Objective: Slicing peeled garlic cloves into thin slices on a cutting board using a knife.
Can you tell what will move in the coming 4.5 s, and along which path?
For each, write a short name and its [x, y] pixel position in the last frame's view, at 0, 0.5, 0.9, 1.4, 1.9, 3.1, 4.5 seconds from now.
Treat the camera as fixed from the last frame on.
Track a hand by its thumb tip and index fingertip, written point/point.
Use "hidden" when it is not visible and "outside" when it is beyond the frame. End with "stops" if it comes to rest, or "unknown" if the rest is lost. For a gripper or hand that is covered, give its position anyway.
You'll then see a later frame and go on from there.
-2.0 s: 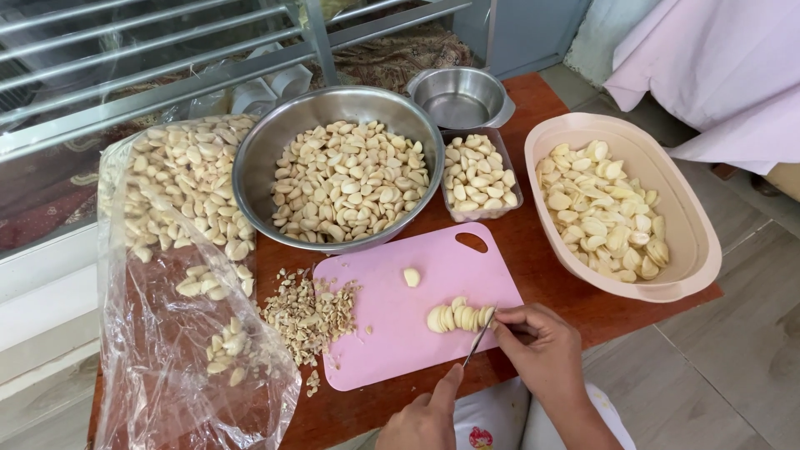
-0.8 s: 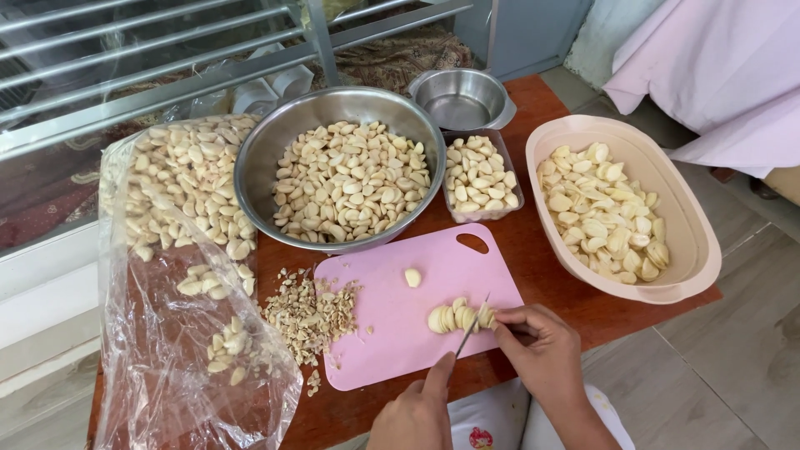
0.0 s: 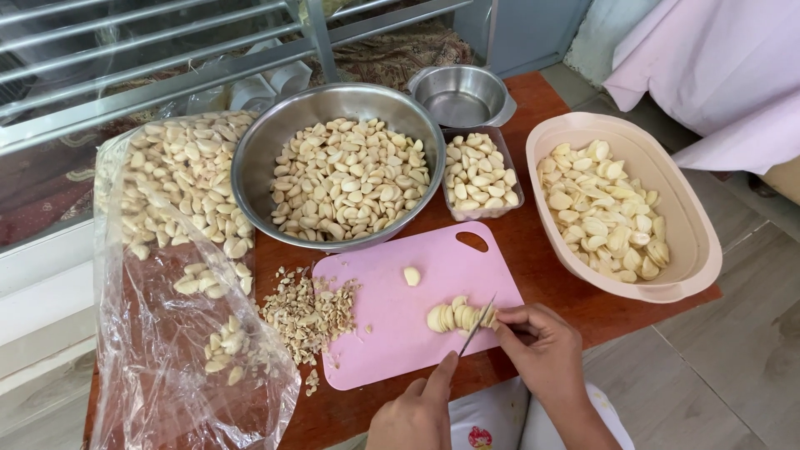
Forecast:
left hand: [439, 389]/[447, 352] [446, 391]/[452, 353] [438, 383]/[443, 345] [441, 382]/[447, 343] [446, 386]/[453, 353] [440, 404]/[458, 358] [460, 415]/[468, 351]

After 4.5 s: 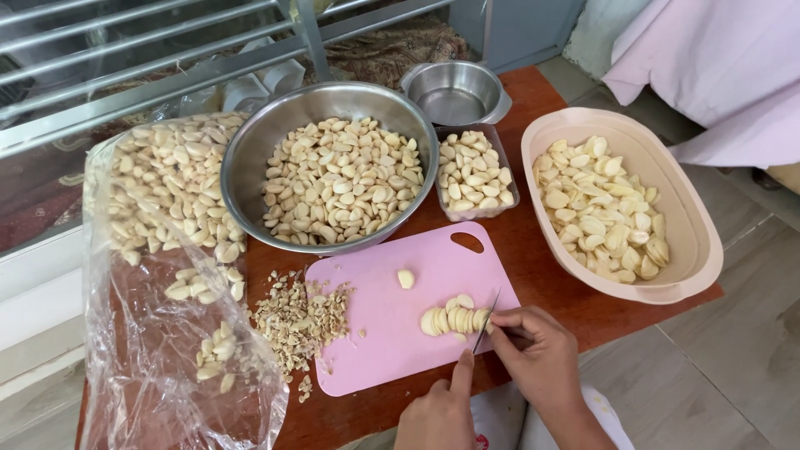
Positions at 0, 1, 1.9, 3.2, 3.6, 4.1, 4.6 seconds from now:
small kitchen knife: [482, 329] [467, 346] [463, 354] [479, 333] stops
peeled garlic clove: [405, 279] [405, 279] [460, 288] [486, 324] stops
left hand: [456, 417]/[465, 352] [450, 391]/[453, 362] [444, 394]/[450, 357] [449, 403]/[456, 360] [449, 408]/[452, 360] [449, 407]/[456, 360] [462, 415]/[458, 363]
right hand: [494, 327]/[490, 322] [433, 285]/[436, 269] [466, 303]/[449, 275] [489, 336]/[488, 319] stops

